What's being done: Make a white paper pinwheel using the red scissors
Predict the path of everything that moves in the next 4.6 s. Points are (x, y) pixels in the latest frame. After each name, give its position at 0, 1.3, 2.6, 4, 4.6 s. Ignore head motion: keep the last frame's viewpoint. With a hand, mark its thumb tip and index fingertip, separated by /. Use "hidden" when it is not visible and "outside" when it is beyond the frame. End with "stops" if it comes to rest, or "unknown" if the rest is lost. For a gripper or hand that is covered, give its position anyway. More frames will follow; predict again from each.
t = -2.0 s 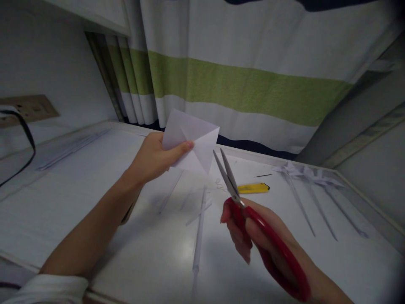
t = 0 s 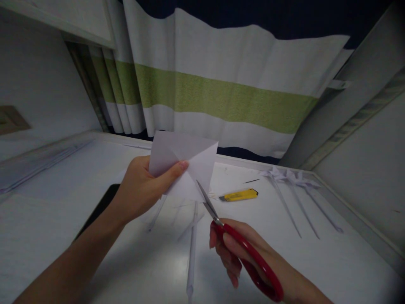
white creased paper square: (185, 164) (189, 210) (192, 214) stops
red-handled scissors: (225, 231) (232, 270) (234, 271) (233, 276) (234, 278)
left hand: (187, 167)/(177, 179) (192, 213)/(187, 222) (194, 217)/(192, 223) (195, 217)/(190, 227) (195, 217)/(194, 219)
right hand: (218, 236)/(215, 252) (231, 276)/(228, 292) (233, 276)/(228, 294) (229, 282)/outside (231, 285)/(226, 292)

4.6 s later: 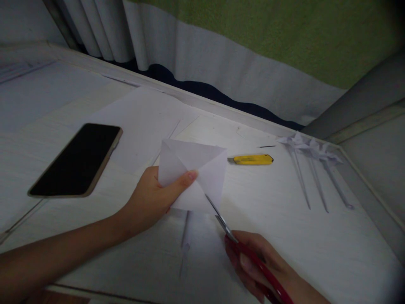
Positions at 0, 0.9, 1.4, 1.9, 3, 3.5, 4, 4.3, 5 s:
white creased paper square: (193, 173) (195, 176) (195, 177) (197, 182) (198, 183) (199, 185) (199, 185) (200, 189) (200, 189)
left hand: (199, 175)/(196, 179) (201, 180)/(198, 180) (201, 181)/(197, 183) (202, 184)/(201, 187) (198, 180)/(197, 194) (200, 182)/(199, 195) (199, 182)/(199, 194) (201, 186)/(196, 199) (202, 187)/(198, 200)
right hand: (238, 256)/(226, 256) (239, 257)/(232, 266) (236, 264)/(230, 267) (235, 261)/(224, 256) (233, 257)/(227, 264) (231, 255)/(229, 269) (232, 259)/(230, 265) (231, 261)/(232, 269) (231, 258)/(231, 273)

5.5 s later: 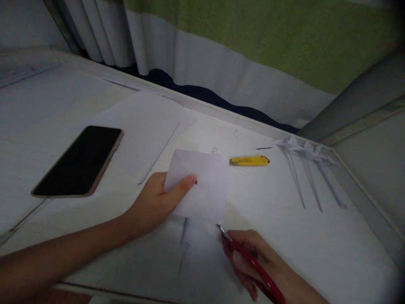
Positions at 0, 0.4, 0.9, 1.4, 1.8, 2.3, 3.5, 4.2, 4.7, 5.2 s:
white creased paper square: (197, 182) (201, 212) (232, 171) (218, 187) (211, 185) (188, 157) (183, 158) stops
red-handled scissors: (234, 245) (259, 192) (276, 190) (252, 197) (251, 203) (229, 225) (218, 231) (218, 232) (218, 231) (219, 236)
left hand: (198, 178)/(193, 192) (204, 201)/(189, 220) (211, 203)/(206, 202) (205, 199)/(196, 215) (216, 225)/(202, 243) (194, 183)/(182, 220) (191, 186)/(181, 222) (189, 185)/(182, 222) (189, 186)/(184, 224) (189, 190)/(180, 222)
right hand: (232, 260)/(237, 272) (244, 215)/(245, 196) (248, 191)/(259, 190) (229, 204)/(238, 201) (221, 211)/(232, 206) (232, 241)/(214, 235) (213, 240)/(206, 254) (216, 235)/(217, 264) (218, 237)/(216, 263) (212, 250)/(213, 256)

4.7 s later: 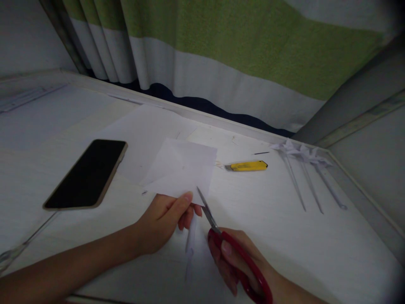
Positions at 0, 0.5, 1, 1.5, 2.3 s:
right hand: (221, 242)/(220, 269) (215, 254)/(217, 261) (216, 254)/(217, 268) (216, 251)/(216, 269) (219, 249)/(216, 263)

